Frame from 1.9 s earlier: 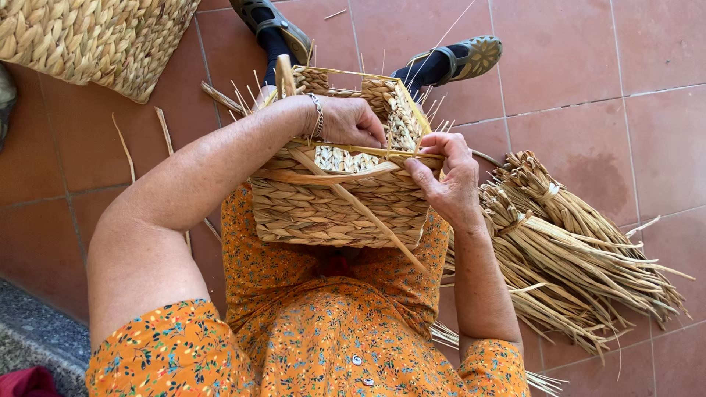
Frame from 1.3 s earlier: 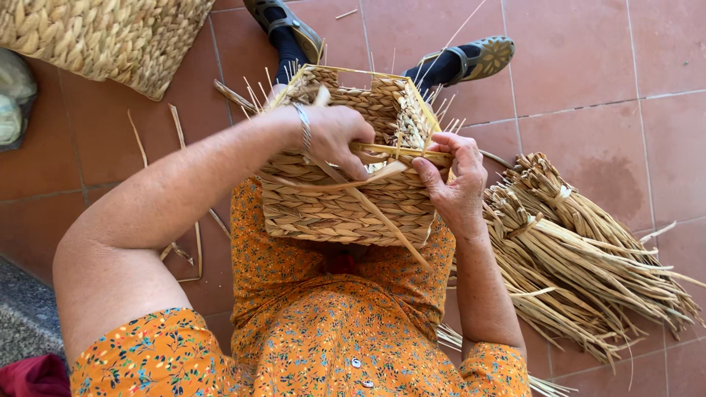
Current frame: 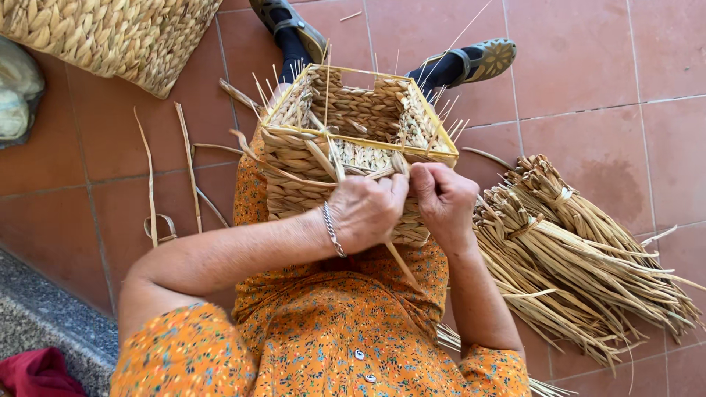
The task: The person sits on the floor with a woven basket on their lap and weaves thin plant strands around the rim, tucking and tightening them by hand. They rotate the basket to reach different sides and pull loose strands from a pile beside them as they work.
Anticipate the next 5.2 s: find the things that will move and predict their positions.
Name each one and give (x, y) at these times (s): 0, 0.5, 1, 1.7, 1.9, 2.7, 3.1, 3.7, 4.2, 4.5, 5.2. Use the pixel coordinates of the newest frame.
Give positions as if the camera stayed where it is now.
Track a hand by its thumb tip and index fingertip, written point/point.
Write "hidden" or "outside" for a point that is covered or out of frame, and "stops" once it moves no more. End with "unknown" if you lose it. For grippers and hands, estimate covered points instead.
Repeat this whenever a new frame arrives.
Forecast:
dried plant strand: (287, 174) (287, 174) (286, 161) hidden hidden (402, 132) (389, 103) (400, 152) (397, 153) (391, 172) (394, 180)
dried plant strand: (399, 165) (456, 270) (454, 238) (423, 168) (416, 182) hidden hidden hidden hidden hidden hidden
left hand: (394, 201)/(396, 187) (434, 328)/(438, 322) (384, 170)/(378, 164) (381, 147)/(383, 140) (386, 164)/(386, 156) (429, 92)/(434, 65) (398, 34)/(403, 20) (409, 134)/(404, 130) (395, 147)/(406, 154) (400, 179)/(407, 180) (406, 180)/(414, 179)
right hand: (413, 165)/(414, 164) (419, 160)/(428, 158) (432, 158)/(452, 164) (426, 178)/(442, 191) (419, 194)/(435, 205) (412, 198)/(418, 178) (409, 199)/(409, 178) (406, 203)/(410, 183) (403, 205)/(409, 180) (404, 206)/(408, 186) (411, 193)/(416, 191)

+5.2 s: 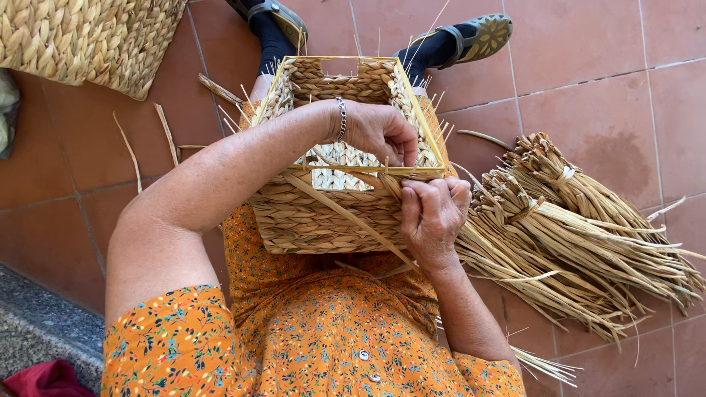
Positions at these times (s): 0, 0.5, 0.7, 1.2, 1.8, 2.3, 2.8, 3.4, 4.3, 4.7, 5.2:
small rectangular woven basket: (344, 160) (348, 159) (347, 158) (342, 156) (347, 156) (342, 155) (333, 162) (333, 162) (375, 138) (369, 140) (366, 139)
dried plant strand: (386, 171) (389, 186) (388, 184) (415, 197) (486, 207) (478, 173) (466, 172) hidden hidden hidden hidden
left hand: (399, 171)/(407, 169) (402, 168)/(395, 164) (395, 160)/(400, 164) (384, 171)/(387, 129) (391, 165)/(394, 159) (391, 156)/(387, 149) (373, 159)/(373, 151) (375, 158)/(365, 160) (442, 121)/(458, 98) (451, 115)/(451, 95) (438, 116)/(440, 105)
right hand: (403, 185)/(408, 183) (405, 180)/(417, 177) (405, 177)/(411, 181) (427, 230)/(435, 229) (681, 269)/(650, 290) (565, 181)/(594, 182) (402, 188)/(388, 159) (400, 168)/(407, 163) (446, 104)/(448, 100) (463, 84)/(463, 80) (443, 104)/(450, 97)

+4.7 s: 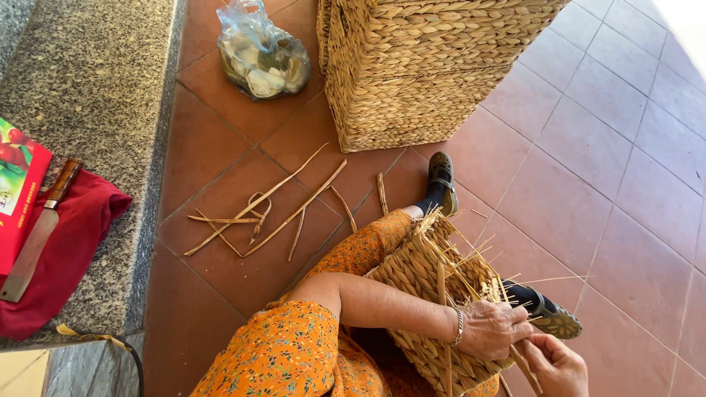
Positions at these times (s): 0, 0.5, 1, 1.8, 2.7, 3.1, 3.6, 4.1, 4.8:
small rectangular woven basket: (439, 303) (437, 301) (419, 288) (425, 286) (436, 291) (429, 287) (426, 288) (436, 288) (419, 284)
dried plant strand: hidden hidden hidden (482, 393) (496, 342) (468, 343) (466, 353) (466, 302) (454, 340)
dried plant strand: hidden hidden hidden (534, 396) (511, 373) (502, 368) (521, 371) (523, 368) (526, 365)
left hand: (511, 347)/(521, 335) (500, 338)/(508, 332) (481, 331)/(477, 326) (468, 331)/(467, 325) (472, 325)/(481, 333) (465, 339)/(475, 348) (464, 343)/(463, 345) (485, 261)/(484, 258) (459, 337)/(452, 331)
right hand: (523, 339)/(523, 336) (509, 335)/(516, 336) (496, 380)/(496, 379) outside (461, 356)/(476, 366) (460, 355)/(472, 361) (469, 356)/(481, 359) (471, 355)/(484, 358) (482, 356)/(487, 348)

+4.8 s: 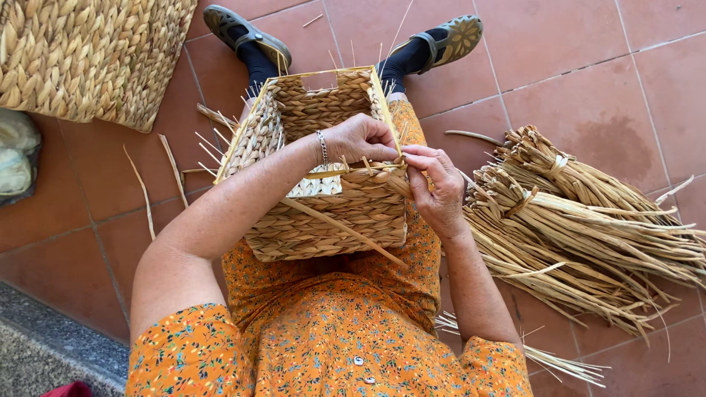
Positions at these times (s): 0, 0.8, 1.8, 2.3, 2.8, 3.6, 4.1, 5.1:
small rectangular woven basket: (318, 168) (319, 168) (315, 166) (320, 166) (322, 167) (314, 164) (315, 161) (300, 163)
dried plant strand: (395, 162) (401, 164) (471, 153) (460, 148) (461, 157) (436, 151) (423, 153) (444, 138)
dried plant strand: (397, 185) (417, 198) (417, 198) (417, 198) (417, 198) (434, 169) (430, 170) hidden
left hand: (394, 157)/(387, 157) (397, 161)/(391, 159) (372, 187)/(384, 139) (387, 175)/(370, 171) (366, 177)/(363, 163) (401, 163)/(391, 160) (411, 149)/(392, 152) (398, 158)/(398, 152)
right hand: (409, 164)/(405, 157) (408, 166)/(405, 157) (531, 139)/(522, 142) (519, 103)/(512, 116) (528, 122)/(534, 115) (444, 168)/(446, 161) (424, 145)/(422, 148) (410, 158)/(410, 163)

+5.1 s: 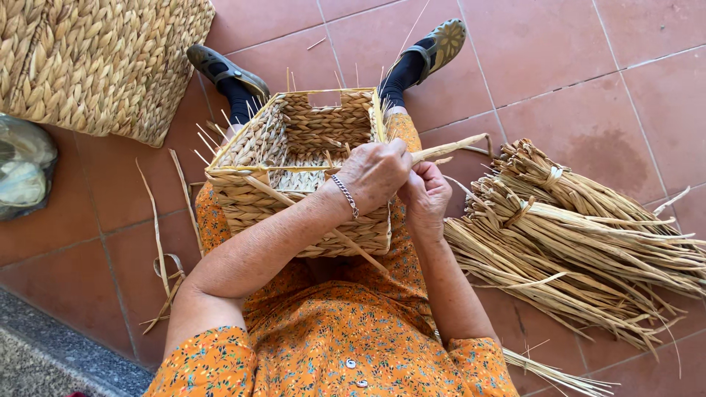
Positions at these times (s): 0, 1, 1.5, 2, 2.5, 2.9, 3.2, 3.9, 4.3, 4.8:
small rectangular woven basket: (303, 174) (299, 171) (297, 174) (290, 187) (360, 159) (358, 156) (363, 149) (364, 149) (364, 148) (371, 149)
dried plant strand: (441, 150) (404, 167) (389, 166) (330, 179) (322, 147) (318, 159) (323, 150) (310, 139) (314, 160) (325, 152)
dried plant strand: hidden (407, 171) (391, 170) (351, 172) (366, 157) (353, 168) (351, 159) (329, 167) (381, 156) (336, 157)
left hand: (397, 169)/(398, 163) (373, 173)/(378, 143) (382, 169)/(365, 171) (273, 204)/(266, 202) (243, 146)/(242, 136) (258, 154)/(259, 144) (274, 146)/(275, 145) (307, 150)/(298, 145) (296, 156)/(288, 151) (297, 137)/(289, 119)
right hand: (409, 169)/(410, 175) (421, 168)/(424, 163) (403, 155)/(405, 165) (393, 108)/(397, 106) (463, 114)/(460, 116) (442, 126)/(458, 122) (361, 140)/(360, 133) (319, 134)/(323, 130) (313, 145)/(326, 140) (329, 148)/(333, 147)

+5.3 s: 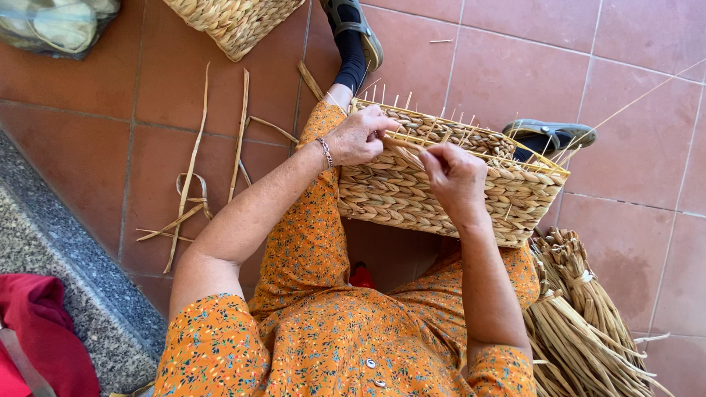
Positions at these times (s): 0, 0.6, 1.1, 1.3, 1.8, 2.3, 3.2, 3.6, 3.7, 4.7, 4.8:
small rectangular woven basket: (447, 174) (446, 176) (445, 175) (426, 175) (376, 150) (373, 134) (377, 138) (407, 161) (412, 163) (446, 176) (445, 176)
dried plant strand: (410, 140) (408, 141) (406, 150) (404, 156) hidden hidden hidden hidden hidden hidden hidden
dried plant strand: (410, 158) (409, 169) (416, 185) (396, 184) (332, 151) (324, 138) (331, 140) (369, 169) (376, 173) (381, 162) (384, 160)
long dried plant stalk: hidden hidden hidden hidden hidden hidden (488, 290) (553, 296) (554, 268) (487, 208) (486, 209)
left hand: (379, 139)/(398, 130) (393, 140)/(391, 133) (384, 131)/(389, 117) (360, 130)/(362, 125) (297, 88)/(298, 87) (293, 76)/(293, 75) (296, 78)/(299, 77) (330, 103)/(334, 95) (334, 110)/(338, 103) (375, 147)/(375, 143) (378, 135)/(379, 127)
right hand: (421, 154)/(424, 152) (415, 146)/(427, 151) (416, 158)/(431, 165) (434, 179)/(443, 187) (512, 310)/(514, 314) (454, 277)/(462, 274) (491, 295)/(496, 296) (508, 236)/(515, 236) (503, 222)/(512, 223) (385, 149)/(399, 153) (390, 149)/(402, 144)

